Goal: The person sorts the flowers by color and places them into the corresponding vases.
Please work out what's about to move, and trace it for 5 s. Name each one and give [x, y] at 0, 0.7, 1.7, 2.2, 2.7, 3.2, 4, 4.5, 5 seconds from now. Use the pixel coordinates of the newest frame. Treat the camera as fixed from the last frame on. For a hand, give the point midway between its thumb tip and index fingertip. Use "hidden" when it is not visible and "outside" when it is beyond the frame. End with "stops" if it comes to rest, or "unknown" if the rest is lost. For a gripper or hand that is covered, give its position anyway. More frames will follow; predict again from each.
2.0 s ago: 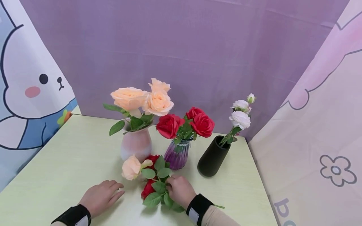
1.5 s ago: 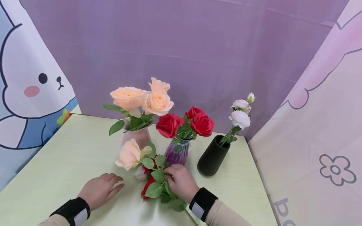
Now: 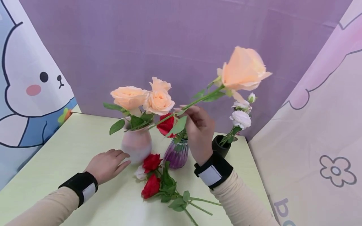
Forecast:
peach rose: [240, 73] [203, 101] [167, 105] [158, 104] [156, 105] [156, 107] [153, 108] stops
left hand: [129, 158] [131, 163] [132, 165] [135, 166] [135, 168] [135, 168] [135, 164] [132, 165] [132, 168]
right hand: [182, 114] [158, 119] [145, 122] [144, 123] [144, 123] [144, 122] [153, 133] [161, 142] [164, 164]

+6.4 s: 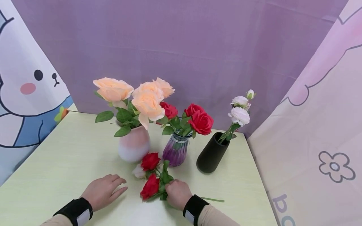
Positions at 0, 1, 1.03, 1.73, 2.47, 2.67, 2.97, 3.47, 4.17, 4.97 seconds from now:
red rose: [150, 187] hidden hidden [150, 181] [150, 182] [151, 182] [151, 180] [152, 169] [155, 165] [153, 171]
red rose: [150, 161] [150, 161] [150, 161] [150, 161] [150, 161] [150, 161] [150, 161] [155, 154] [154, 150] [148, 161]

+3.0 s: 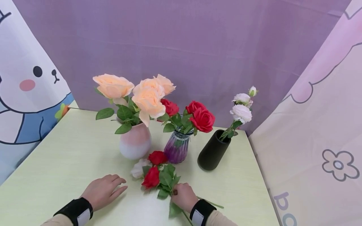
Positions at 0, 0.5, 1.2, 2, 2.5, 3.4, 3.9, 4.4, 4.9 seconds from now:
red rose: [152, 178] [153, 167] [156, 163] [154, 169] [155, 165] [156, 158] [147, 167] [148, 162] [148, 161]
red rose: [158, 158] [154, 154] [145, 152] [135, 163] [136, 162] [135, 158] [128, 172] [127, 168] [126, 166]
left hand: [128, 182] [128, 182] [129, 181] [130, 182] [132, 180] [132, 180] [129, 181] [136, 179] [149, 172]
right hand: [172, 191] [171, 181] [175, 178] [172, 178] [172, 176] [171, 175] [169, 174] [168, 173] [166, 174]

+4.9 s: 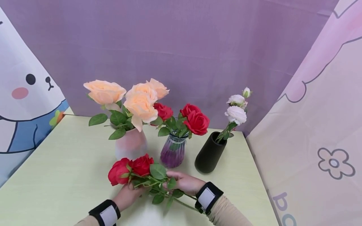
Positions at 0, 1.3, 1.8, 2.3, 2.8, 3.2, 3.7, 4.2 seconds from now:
red rose: [143, 166] [143, 139] [165, 128] [205, 101] [247, 71] [264, 68] [240, 87] [222, 102]
red rose: [120, 172] [146, 163] [150, 161] stops
left hand: [145, 177] [143, 175] [129, 174] [123, 173] [126, 166] [128, 165] [129, 167] [133, 171]
right hand: [162, 178] [172, 168] [177, 162] [190, 141] [207, 114] [215, 109] unknown

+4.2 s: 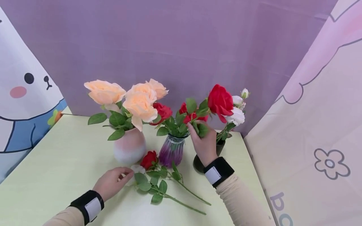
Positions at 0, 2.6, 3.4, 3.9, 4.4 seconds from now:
red rose: [220, 102] [176, 102] stops
left hand: [132, 170] [126, 174] [128, 185] [127, 189] [128, 191]

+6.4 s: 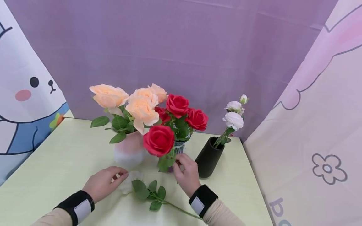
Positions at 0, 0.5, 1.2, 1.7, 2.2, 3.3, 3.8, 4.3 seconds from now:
red rose: [159, 141] [195, 118] [248, 102] [234, 107] hidden [191, 133] stops
left hand: [127, 172] [133, 162] [140, 157] [144, 159] [146, 165] [143, 169] [136, 162] [132, 159]
right hand: [172, 159] [182, 138] [202, 121] [199, 123] unknown

